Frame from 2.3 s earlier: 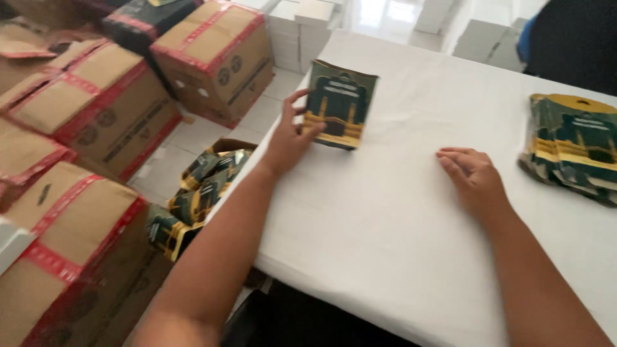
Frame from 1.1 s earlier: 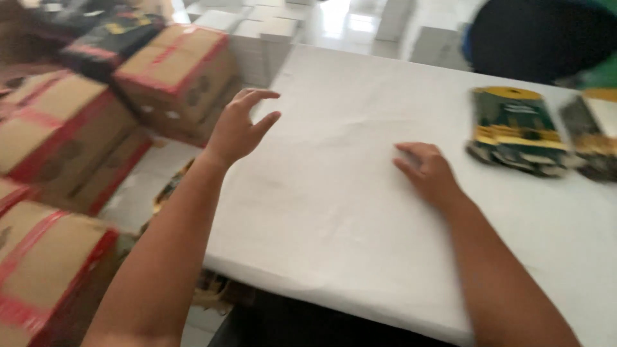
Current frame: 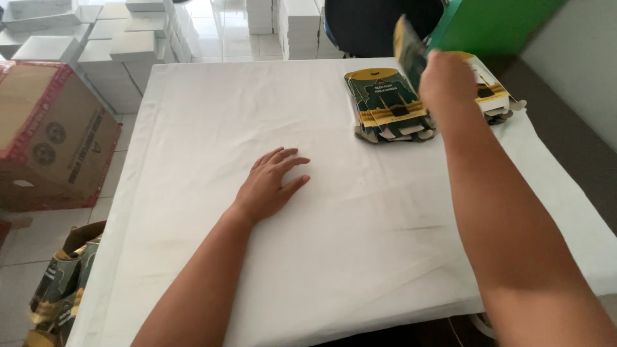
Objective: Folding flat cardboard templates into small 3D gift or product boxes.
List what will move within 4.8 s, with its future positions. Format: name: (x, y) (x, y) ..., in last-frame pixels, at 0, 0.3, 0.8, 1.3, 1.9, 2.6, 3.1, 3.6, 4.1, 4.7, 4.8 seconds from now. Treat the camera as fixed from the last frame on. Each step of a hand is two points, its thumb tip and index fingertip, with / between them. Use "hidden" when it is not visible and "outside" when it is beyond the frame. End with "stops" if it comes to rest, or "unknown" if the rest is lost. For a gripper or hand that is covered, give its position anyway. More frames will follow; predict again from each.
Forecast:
green and gold gift box: (412, 53) (299, 108) (278, 130) (289, 140) (296, 149) (300, 153) (295, 146) (299, 152) (300, 162) (292, 159) (289, 157)
left hand: (305, 176)/(308, 164) (210, 127)/(284, 135) (262, 137)/(260, 125) (282, 152)/(255, 135) (296, 162)/(262, 148) (307, 175)/(268, 125) (312, 180)/(260, 110) (312, 190)/(263, 147) (281, 173)/(288, 161) (268, 161)/(269, 152) (267, 154)/(265, 144)
right hand: (432, 73)/(434, 74) (343, 118)/(345, 106) (315, 145)/(312, 112) (330, 152)/(325, 117) (330, 154)/(338, 115) (326, 160)/(319, 125) (324, 159)/(361, 107) (316, 166)/(313, 142) (310, 168)/(298, 158) (318, 165)/(310, 152) (326, 169)/(317, 147)

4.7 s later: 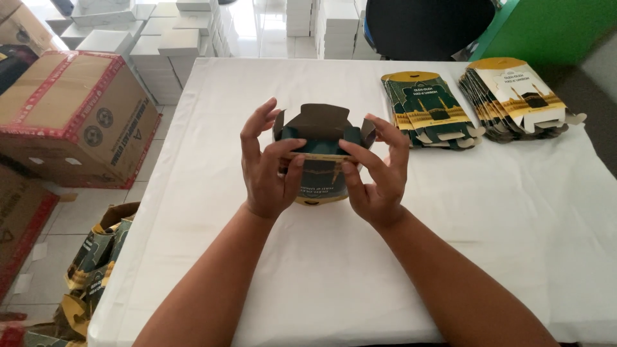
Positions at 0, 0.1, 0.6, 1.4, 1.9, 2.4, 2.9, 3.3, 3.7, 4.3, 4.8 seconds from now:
green and gold gift box: (323, 155) (321, 152) (328, 144) (329, 146) (328, 146) (313, 147) (339, 142) (331, 138) (327, 131) (325, 129) (328, 123)
left hand: (299, 155)/(301, 146) (298, 148)/(297, 138) (327, 171)/(328, 152) (328, 171)/(329, 158) (326, 172)/(323, 161) (299, 155)/(267, 106) (341, 173)/(330, 149) (342, 179)/(330, 155) (325, 170)/(321, 154) (335, 172)/(323, 153) (312, 145)/(297, 118)
right hand: (348, 165)/(342, 151) (357, 169)/(350, 145) (336, 178)/(346, 150) (336, 169)/(336, 150) (335, 169)/(339, 160) (328, 176)/(350, 154) (367, 140)/(357, 134) (342, 183)/(334, 156) (331, 167)/(357, 149) (335, 172)/(329, 155) (376, 163)/(394, 129)

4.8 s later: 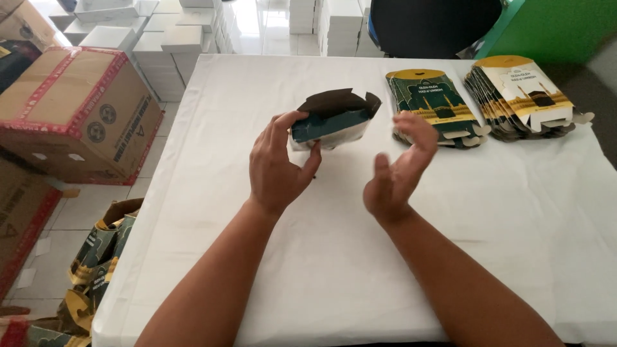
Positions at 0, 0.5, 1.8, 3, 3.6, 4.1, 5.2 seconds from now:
green and gold gift box: (333, 120) (327, 130) (343, 135) (323, 135) (318, 136) (323, 125) (338, 142)
left hand: (316, 142)/(302, 115) (316, 147)/(303, 117) (338, 156)/(334, 132) (330, 154)/(337, 136) (325, 151)/(324, 144) (307, 133)/(301, 122) (348, 184)/(342, 151)
right hand: (381, 161)/(400, 126) (369, 133)/(368, 131) (344, 143)/(346, 151) (339, 147)/(342, 142) (330, 156)/(340, 135) (346, 142)/(355, 121) (349, 156)/(364, 120)

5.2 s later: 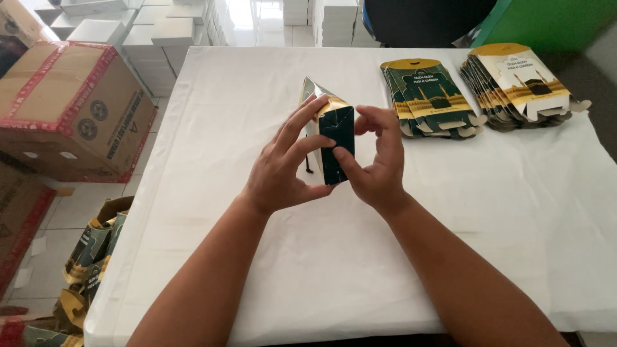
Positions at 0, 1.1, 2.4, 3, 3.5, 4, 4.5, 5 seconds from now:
green and gold gift box: (331, 135) (327, 125) (332, 146) (338, 138) (317, 100) (320, 132) (307, 129) (312, 137)
left hand: (342, 178)/(335, 144) (342, 163)/(330, 117) (330, 175)/(317, 139) (330, 157)/(325, 140) (249, 111)/(241, 95) (296, 121)/(257, 87) (326, 147)/(272, 96) (326, 152)/(307, 104)
right hand: (342, 149)/(357, 112) (320, 160)/(352, 102) (331, 170)/(356, 136) (344, 156)/(364, 124) (330, 137)/(398, 83) (342, 127)/(363, 107) (359, 122)/(356, 119) (350, 140)/(350, 134)

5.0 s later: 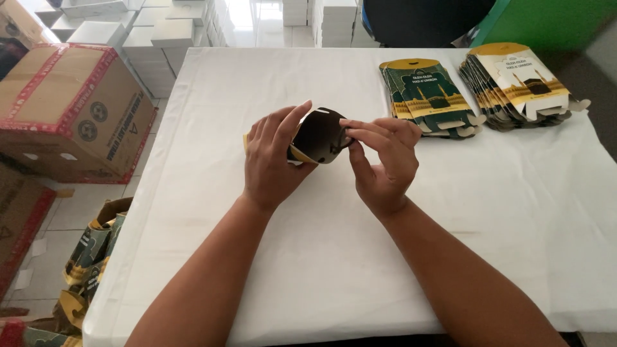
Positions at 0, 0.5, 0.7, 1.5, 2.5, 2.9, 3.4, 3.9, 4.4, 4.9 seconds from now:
green and gold gift box: (310, 137) (317, 136) (316, 139) (317, 141) (317, 147) (317, 139) (314, 119) (285, 124) (67, 195) (110, 253)
left hand: (325, 152)/(305, 103) (340, 164)/(288, 98) (315, 151)/(284, 99) (283, 131)/(287, 103) (305, 132)/(295, 138) (296, 130)/(295, 110) (307, 145)/(271, 98) (285, 159)/(236, 107) (65, 232)/(21, 201) (132, 300)/(109, 253)
right hand: (348, 140)/(348, 134) (349, 142)/(350, 134) (346, 142)/(348, 128) (340, 140)/(361, 104) (358, 137)/(345, 120) (336, 135)/(353, 89) (326, 141)/(342, 109) (318, 152)/(331, 121) (321, 159)/(326, 125) (321, 165)/(320, 141)

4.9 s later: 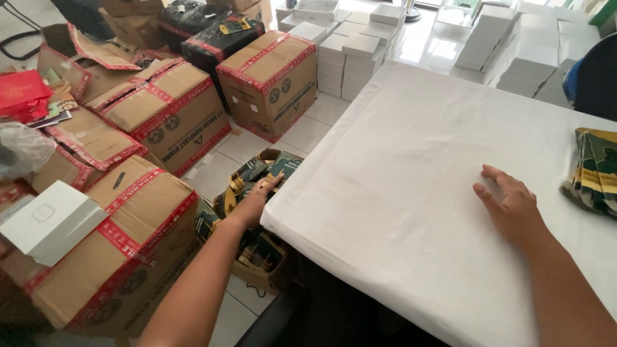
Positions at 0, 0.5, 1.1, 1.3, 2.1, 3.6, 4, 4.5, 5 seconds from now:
green and gold gift box: (601, 171) (601, 171) (601, 171) outside outside (517, 152) (510, 157) (503, 155) (511, 154)
left hand: (282, 212)/(283, 175) (302, 143)/(320, 114) (480, 204)/(493, 187) (478, 207)/(492, 190) (480, 158)/(493, 165) (508, 190)/(487, 117) (505, 176)/(502, 150) (495, 152)/(509, 137) (517, 185)/(528, 152)
right hand: (479, 186)/(484, 168) (476, 179)/(486, 167) (538, 167)/(551, 163) outside outside (520, 176)/(549, 157) (520, 175)/(531, 153) (539, 181)/(574, 164) (522, 184)/(559, 166)

